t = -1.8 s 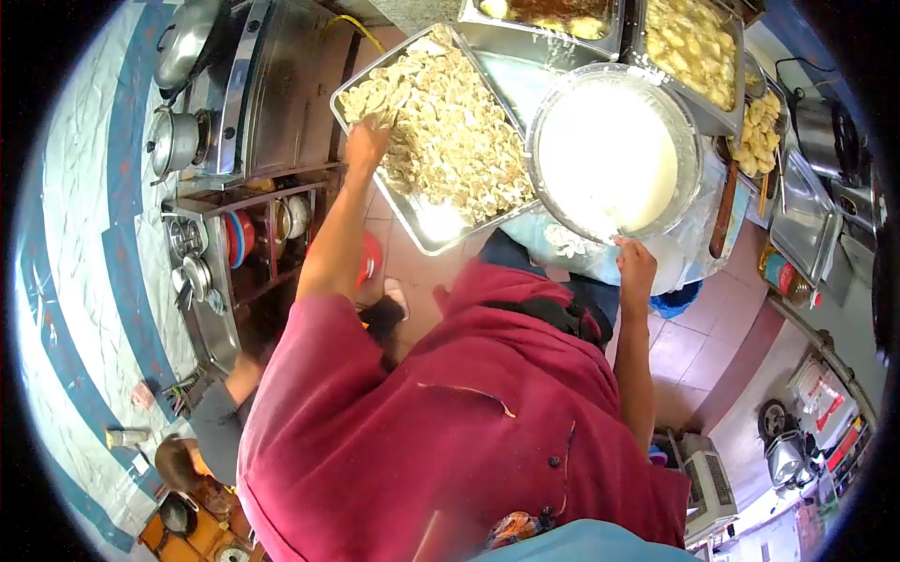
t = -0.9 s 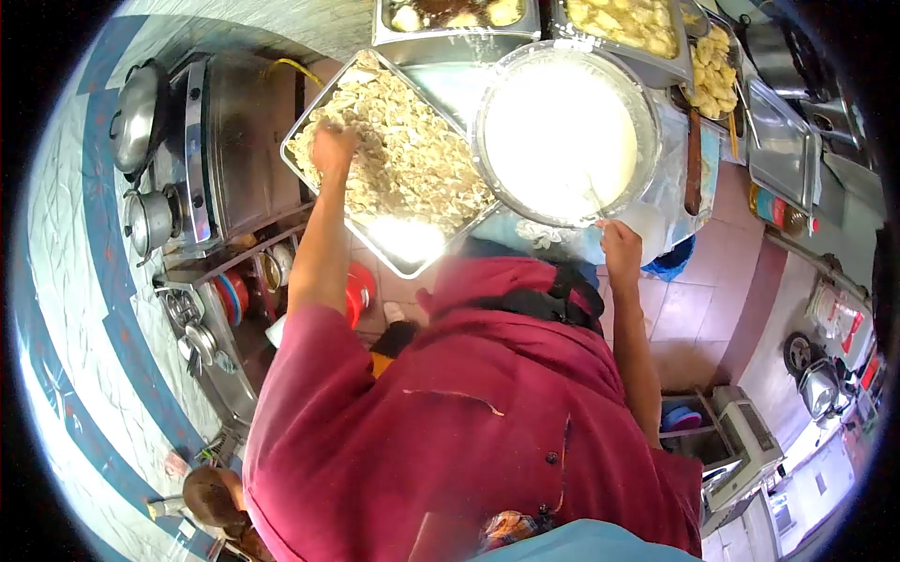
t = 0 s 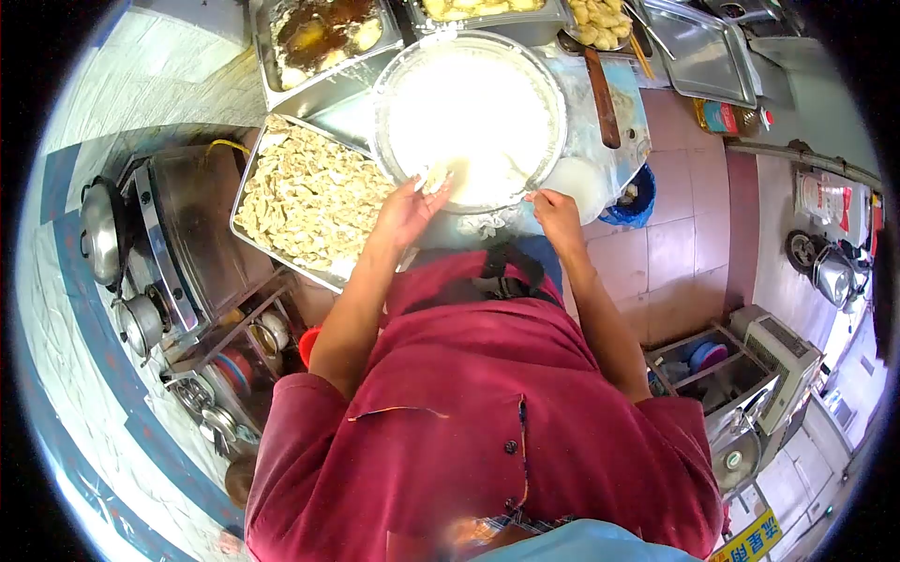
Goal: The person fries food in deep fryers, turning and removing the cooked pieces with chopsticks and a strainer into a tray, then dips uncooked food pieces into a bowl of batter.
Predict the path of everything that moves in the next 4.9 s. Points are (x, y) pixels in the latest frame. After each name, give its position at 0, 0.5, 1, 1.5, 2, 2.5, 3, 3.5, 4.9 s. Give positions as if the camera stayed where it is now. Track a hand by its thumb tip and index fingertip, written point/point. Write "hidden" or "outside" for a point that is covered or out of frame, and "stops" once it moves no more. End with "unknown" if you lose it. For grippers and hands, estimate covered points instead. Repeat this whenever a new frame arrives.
metal spoon: (517, 174) (527, 175) (526, 176) (517, 183) (514, 180) (519, 177) (510, 173) (514, 158) (491, 175)
pale food piece: (436, 178) (475, 180) (479, 167) (477, 176) (478, 176) (476, 177) (474, 169) (419, 121) hidden
left hand: (420, 173)/(434, 168) (461, 174)/(469, 176) (478, 178)/(473, 165) (470, 162)/(470, 170) (465, 161)/(472, 173) (456, 166)/(460, 172) (460, 166)/(467, 171) (395, 118)/(405, 117) (278, 230)/(270, 229)
right hand: (538, 198)/(528, 201) (545, 194)/(542, 197) (539, 195)/(541, 204) (536, 194)/(535, 201) (531, 193)/(533, 199) (535, 195)/(539, 202) (527, 193)/(526, 198) (535, 173)/(525, 180) (516, 189)/(509, 196)

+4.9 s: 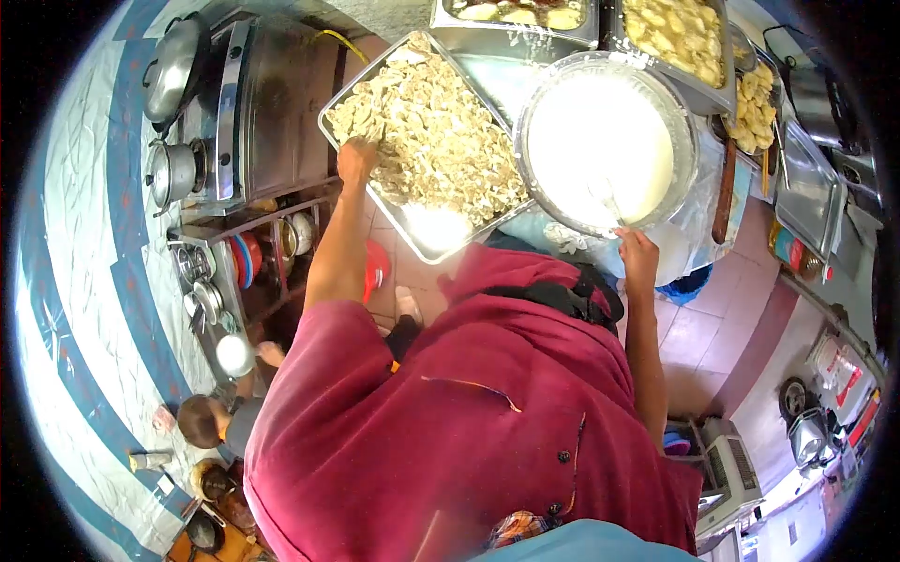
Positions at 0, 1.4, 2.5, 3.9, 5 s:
metal spoon: (612, 207) (632, 216) (639, 223) (608, 211) (632, 209)
pale food piece: hidden (423, 135) (592, 197) (596, 192) outside
left hand: (374, 145)/(364, 141) (421, 130)/(426, 134) (588, 189)/(586, 183) (589, 178)/(590, 186) outside
right hand: (627, 231)/(616, 233) (637, 239)/(625, 240) (646, 245)/(642, 254) (623, 230)/(615, 232) (644, 234)/(633, 235)

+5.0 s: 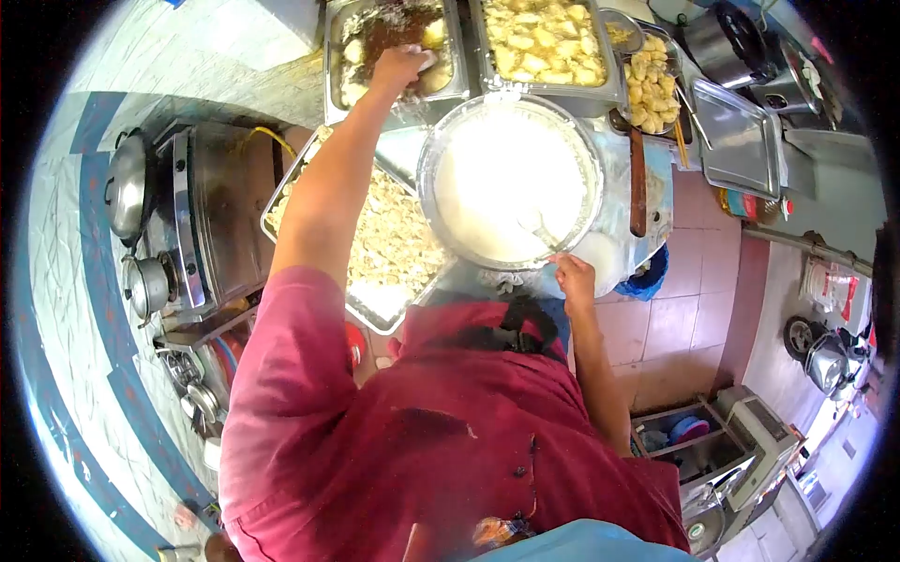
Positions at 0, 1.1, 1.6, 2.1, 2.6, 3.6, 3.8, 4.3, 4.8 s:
metal spoon: (543, 236) (521, 241) (537, 242) (553, 244) (545, 250) (523, 255) (542, 234) stops
pale food piece: hidden hidden (278, 240) (461, 233) (515, 234) (513, 235) (515, 221) (432, 118) hidden
left hand: (429, 55)/(418, 50) (295, 246)/(281, 239) (284, 240)/(272, 243) (450, 234)/(458, 230) (507, 243)/(505, 228) (503, 223)/(505, 231) (504, 219)/(508, 224) (414, 116)/(424, 118) (324, 87)/(315, 87)
right hand: (560, 255)/(551, 260) (542, 257)/(534, 262) (550, 261)/(541, 264) (566, 267)/(564, 270) (553, 268)/(555, 277) (538, 266)/(534, 270) (554, 253)/(551, 256) (563, 248)/(555, 254) (565, 251)/(555, 256)

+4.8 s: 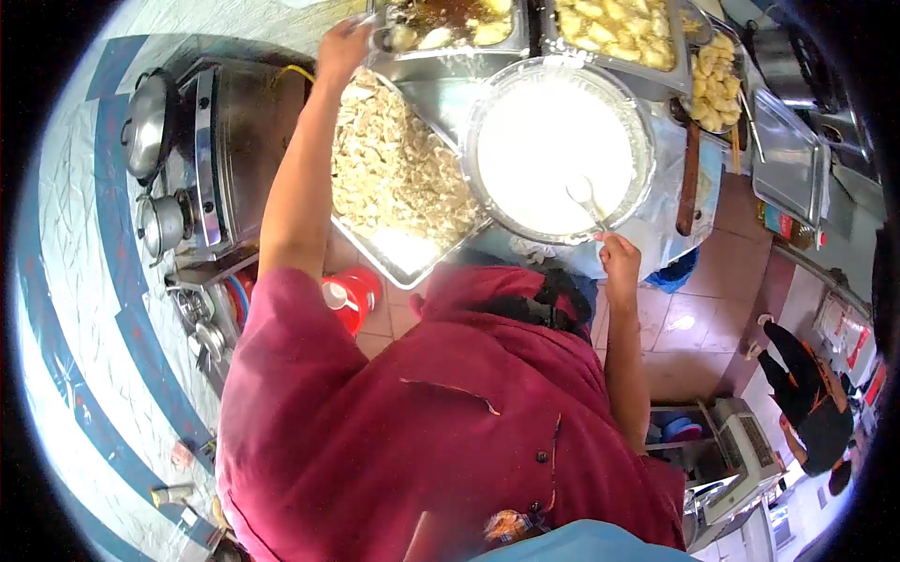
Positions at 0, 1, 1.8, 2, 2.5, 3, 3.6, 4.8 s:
metal spoon: (591, 208) (570, 218) (570, 209) (581, 217) (595, 232) (590, 235) (585, 233) (572, 210)
pale food piece: hidden hidden (448, 166) (529, 201) (549, 208) (544, 210) (544, 211) (549, 195)
left hand: (367, 27)/(356, 25) (340, 143)/(328, 133) (435, 163)/(449, 157) (513, 192)/(523, 190) (539, 214)/(542, 200) (537, 193)/(540, 193) (533, 192)/(537, 198) (538, 186)/(543, 191)
right hand: (608, 234)/(596, 238) (588, 241)/(578, 247) (584, 236)/(575, 239) (592, 241)/(580, 247) (601, 255)/(599, 263) (599, 253)/(598, 261) (595, 254)/(593, 261) (581, 229)/(574, 232)

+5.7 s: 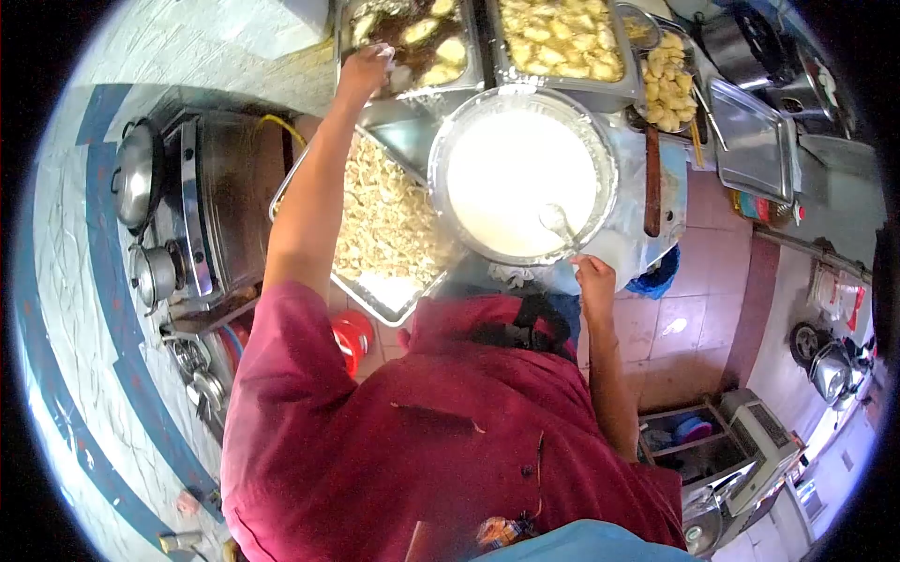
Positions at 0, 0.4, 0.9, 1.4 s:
metal spoon: (561, 230) (548, 228) (543, 238) (545, 239)
left hand: (387, 56)/(385, 52) (356, 241)/(350, 236) (415, 285)/(405, 274) (409, 287)/(395, 282)
right hand: (582, 258)/(573, 261) (567, 248)/(564, 248) (559, 257)/(557, 258) (562, 259)/(558, 259)

